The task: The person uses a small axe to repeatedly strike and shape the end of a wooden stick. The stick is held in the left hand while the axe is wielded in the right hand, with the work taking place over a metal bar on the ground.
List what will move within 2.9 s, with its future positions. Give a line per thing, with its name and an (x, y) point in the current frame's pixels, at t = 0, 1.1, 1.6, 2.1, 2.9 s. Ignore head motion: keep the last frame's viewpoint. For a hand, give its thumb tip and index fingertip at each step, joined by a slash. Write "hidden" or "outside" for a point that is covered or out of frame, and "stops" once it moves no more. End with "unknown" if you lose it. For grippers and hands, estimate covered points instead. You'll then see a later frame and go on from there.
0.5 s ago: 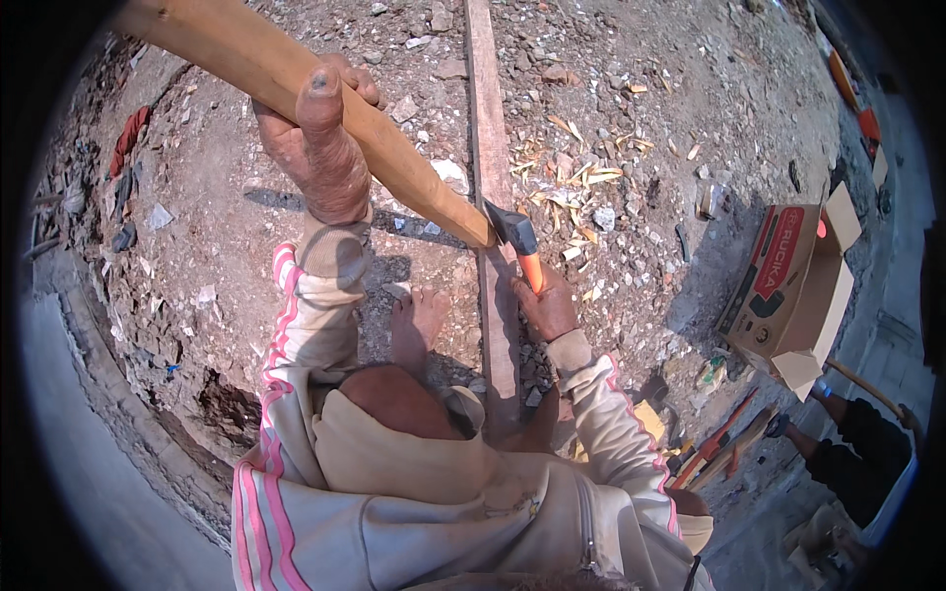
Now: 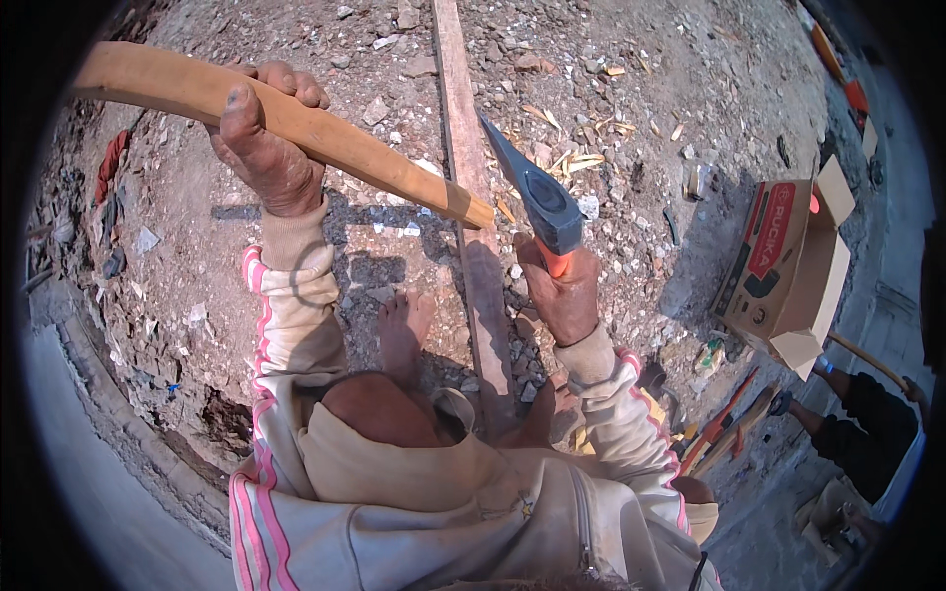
curved wooden stick: (278, 114) (248, 92) (183, 154) (124, 192) (822, 328)
small axe with orange and black handle: (557, 263) (518, 217) (458, 259) (406, 207) (822, 365)
left hand: (238, 94)/(255, 67) (209, 90)/(229, 70) (155, 129)/(153, 133) (99, 184)/(103, 187) (791, 325)/(776, 302)
right hand: (517, 251)/(526, 235) (492, 227)/(500, 217) (423, 263)/(439, 250) (398, 218)/(414, 197) (839, 386)/(845, 351)

